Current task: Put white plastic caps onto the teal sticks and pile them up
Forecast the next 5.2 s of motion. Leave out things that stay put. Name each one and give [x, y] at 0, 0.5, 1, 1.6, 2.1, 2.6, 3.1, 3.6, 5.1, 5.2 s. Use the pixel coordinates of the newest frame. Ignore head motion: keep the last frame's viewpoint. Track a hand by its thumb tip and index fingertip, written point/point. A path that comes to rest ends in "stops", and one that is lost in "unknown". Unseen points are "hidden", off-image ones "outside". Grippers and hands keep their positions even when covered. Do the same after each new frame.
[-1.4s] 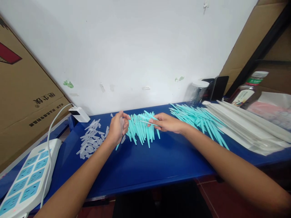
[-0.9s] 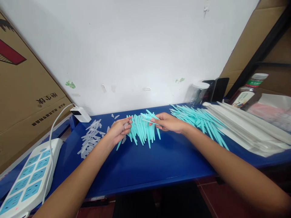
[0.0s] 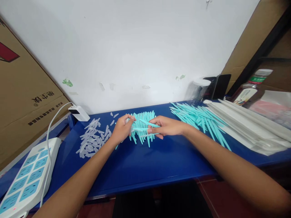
bunch of teal sticks: [147, 128] [148, 129] [148, 130] [144, 136] [148, 125] [149, 126] [148, 128] [149, 127] [161, 109] [169, 104]
handful of white plastic caps: [128, 121] [130, 121] [130, 121] [130, 124] [129, 127] [126, 120] [124, 121] [123, 120] hidden hidden
left hand: [136, 117]/[136, 121] [139, 119]/[137, 122] [139, 119]/[138, 122] [140, 119]/[142, 122] [133, 121]/[137, 120] [137, 116]/[137, 118] [138, 116]/[138, 119] [138, 116]/[136, 120] [128, 109]/[127, 116] [128, 109]/[127, 116]
right hand: [148, 134]/[156, 134] [148, 137]/[156, 138] [149, 136]/[157, 137] [142, 141]/[150, 143] [148, 129]/[152, 135] [150, 126]/[153, 137] [149, 127]/[153, 139] [150, 127]/[154, 137] [161, 104]/[161, 116] [166, 101]/[169, 111]

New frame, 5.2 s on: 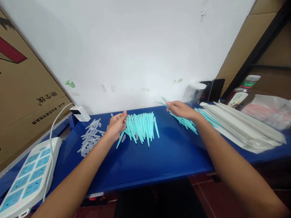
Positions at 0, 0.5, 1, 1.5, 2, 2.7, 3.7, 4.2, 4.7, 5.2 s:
bunch of teal sticks: hidden hidden hidden hidden [154, 125] [154, 113] [163, 104] [163, 105] [165, 104] [164, 107]
single teal stick: hidden hidden hidden hidden hidden [150, 128] [149, 112] [148, 109] [149, 109] [149, 113]
left hand: [129, 110]/[128, 117] [129, 110]/[127, 117] [123, 108]/[124, 120] [140, 139]/[134, 136] [136, 136]/[133, 137] [130, 120]/[127, 123] [132, 118]/[130, 120] [131, 117]/[128, 118] [132, 117]/[129, 119] [133, 119]/[133, 119]
right hand: [165, 103]/[168, 113] [185, 108]/[190, 109] [154, 118]/[165, 123] [146, 127]/[157, 125] [153, 125]/[157, 127] [154, 116]/[156, 120] [160, 104]/[163, 111] [158, 105]/[163, 109] [160, 106]/[165, 109] [161, 108]/[164, 109]

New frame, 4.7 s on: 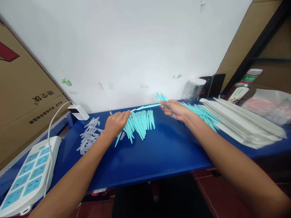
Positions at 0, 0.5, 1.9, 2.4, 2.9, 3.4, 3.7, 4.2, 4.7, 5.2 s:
bunch of teal sticks: [163, 101] [162, 104] [154, 112] [158, 104] [156, 104] [155, 107] [153, 111] [151, 113] stops
single teal stick: [148, 107] [148, 110] [145, 116] [143, 110] [143, 114] [144, 118] [144, 126] [143, 130] stops
left hand: [130, 115]/[127, 117] [131, 116]/[132, 117] [135, 118]/[134, 119] [130, 111]/[132, 121] [128, 111]/[129, 119] [131, 111]/[130, 116] [132, 111]/[130, 120] [133, 112]/[133, 118] [132, 112]/[133, 114] [132, 112]/[133, 112]
right hand: [158, 103]/[163, 106] [160, 105]/[162, 106] [152, 111]/[155, 113] [153, 104]/[157, 110] [153, 105]/[155, 110] [152, 108]/[155, 114] [150, 113]/[154, 118] [148, 116]/[150, 120] stops

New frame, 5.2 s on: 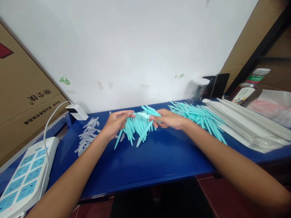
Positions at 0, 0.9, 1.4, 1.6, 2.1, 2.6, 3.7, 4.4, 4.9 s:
single teal stick: [145, 133] [141, 134] [137, 131] [139, 128] [142, 128] [142, 129] [142, 131] stops
left hand: [132, 112]/[134, 112] [139, 117]/[135, 121] [142, 119]/[137, 122] [132, 114]/[135, 118] [132, 113]/[131, 114] [129, 114]/[130, 116] [132, 112]/[133, 118] [135, 114]/[134, 123] [136, 116]/[134, 118]
right hand: [149, 117]/[151, 122] [148, 123]/[154, 127] [147, 124]/[150, 127] [147, 119]/[152, 124] [149, 118]/[153, 119] [149, 120]/[154, 120] [149, 121]/[153, 122] stops

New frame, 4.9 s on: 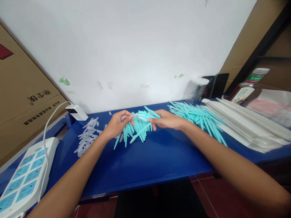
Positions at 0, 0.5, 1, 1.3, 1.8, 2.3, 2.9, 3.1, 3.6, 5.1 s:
bunch of teal sticks: [150, 116] [148, 119] [147, 120] [150, 115] [151, 114] [149, 116] [148, 117] [148, 117] [147, 121] [153, 110]
single teal stick: [140, 133] [139, 134] [137, 135] [138, 133] [134, 139] stops
left hand: [135, 116]/[133, 118] [137, 119]/[136, 122] [140, 121]/[138, 124] [127, 114]/[129, 118] [133, 114]/[135, 116] [133, 117]/[135, 114] [134, 114]/[130, 117] [135, 115]/[131, 118] [139, 120]/[136, 125] outside
right hand: [148, 123]/[152, 124] [148, 126]/[156, 131] [147, 127]/[154, 134] [148, 119]/[150, 126] [149, 115]/[150, 123] [149, 117]/[148, 125] [148, 122]/[153, 131] [148, 121]/[152, 131] [147, 124]/[153, 134] [150, 112]/[154, 121]

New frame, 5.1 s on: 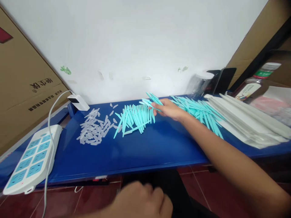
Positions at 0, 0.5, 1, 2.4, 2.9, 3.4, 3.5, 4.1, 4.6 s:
bunch of teal sticks: [153, 102] [152, 106] [152, 105] [146, 114] [147, 114] [148, 114] [148, 114] [148, 116] [147, 117]
left hand: [165, 201]/[163, 199] [156, 203]/[159, 200] [165, 205]/[163, 192] [135, 104]/[133, 109] [136, 108]/[138, 107] [137, 109]/[138, 110] [136, 110]/[137, 109] [137, 110]/[137, 110] [141, 115]/[139, 114]
right hand: [150, 104]/[154, 113] [149, 107]/[153, 116] [149, 105]/[153, 116] [146, 117]/[152, 127] [146, 117]/[153, 128] [149, 117]/[150, 125] [149, 116]/[150, 124] [149, 118]/[149, 127] [147, 120]/[147, 128]

